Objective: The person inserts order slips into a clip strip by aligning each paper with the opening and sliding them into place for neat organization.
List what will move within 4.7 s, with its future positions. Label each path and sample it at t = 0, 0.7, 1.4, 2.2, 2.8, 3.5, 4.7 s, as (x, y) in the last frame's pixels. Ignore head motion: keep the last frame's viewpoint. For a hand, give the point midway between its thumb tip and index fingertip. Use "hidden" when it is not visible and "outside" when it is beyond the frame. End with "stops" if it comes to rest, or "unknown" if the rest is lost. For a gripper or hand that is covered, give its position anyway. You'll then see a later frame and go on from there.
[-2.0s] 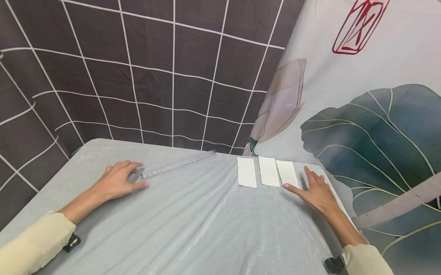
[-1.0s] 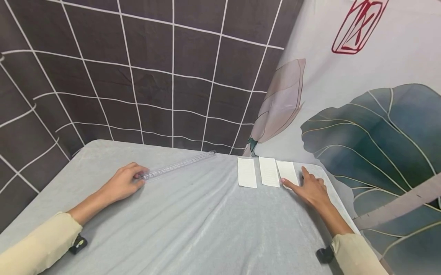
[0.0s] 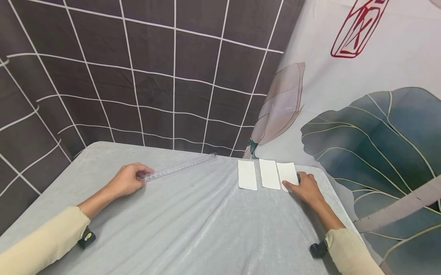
white paper order slip: (287, 175) (289, 175) (291, 172) (282, 170) (272, 169) (264, 168) (248, 167)
right hand: (296, 178) (301, 175) (303, 173) (292, 171) (282, 169) (274, 168) (257, 166)

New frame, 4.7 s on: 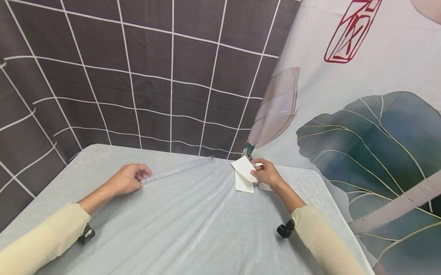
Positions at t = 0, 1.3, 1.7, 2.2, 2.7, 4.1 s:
white paper order slip: (245, 169) (234, 169) (230, 168) (227, 169) (223, 168) (216, 169)
right hand: (254, 168) (243, 169) (239, 168) (236, 168) (232, 167) (223, 166)

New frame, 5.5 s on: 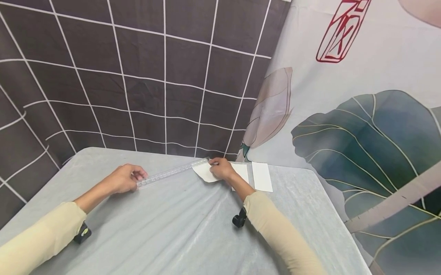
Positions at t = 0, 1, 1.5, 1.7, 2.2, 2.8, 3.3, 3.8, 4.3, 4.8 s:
white paper order slip: (205, 171) (201, 172) (198, 173) (197, 174) (193, 176) (190, 178) (186, 179) (183, 181) (179, 183) (175, 185)
right hand: (212, 167) (207, 169) (206, 170) (204, 170) (200, 171) (197, 172) (193, 174) (190, 175) (186, 177) (182, 178)

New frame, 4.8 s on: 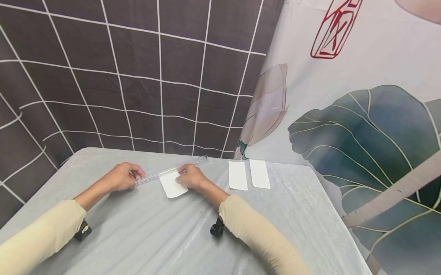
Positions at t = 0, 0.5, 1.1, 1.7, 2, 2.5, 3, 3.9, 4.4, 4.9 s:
white paper order slip: (172, 183) (170, 184) (165, 185) (161, 187) (159, 187) (157, 188) (156, 190) (153, 191) (153, 192) (155, 195)
right hand: (179, 177) (177, 178) (172, 180) (169, 182) (167, 183) (165, 184) (163, 184) (161, 186) (161, 186) (166, 185)

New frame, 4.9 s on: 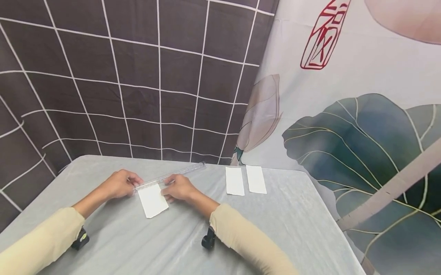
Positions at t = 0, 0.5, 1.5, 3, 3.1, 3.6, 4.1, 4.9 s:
right hand: (164, 190) (176, 186) (198, 179) (223, 178) (225, 178) (230, 179) (236, 181) (240, 181)

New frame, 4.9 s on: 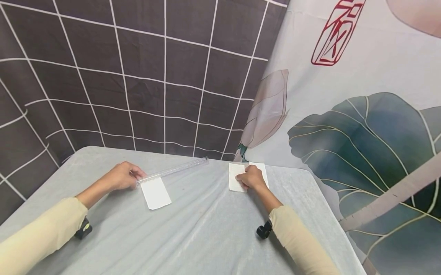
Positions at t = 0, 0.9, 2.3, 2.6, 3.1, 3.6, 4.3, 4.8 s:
white paper order slip: (237, 178) (234, 178) (226, 172) (223, 172) (219, 172) (217, 171) (215, 170) (212, 169)
right hand: (243, 178) (241, 176) (236, 169) (234, 169) (230, 169) (227, 168) (224, 168) (222, 167)

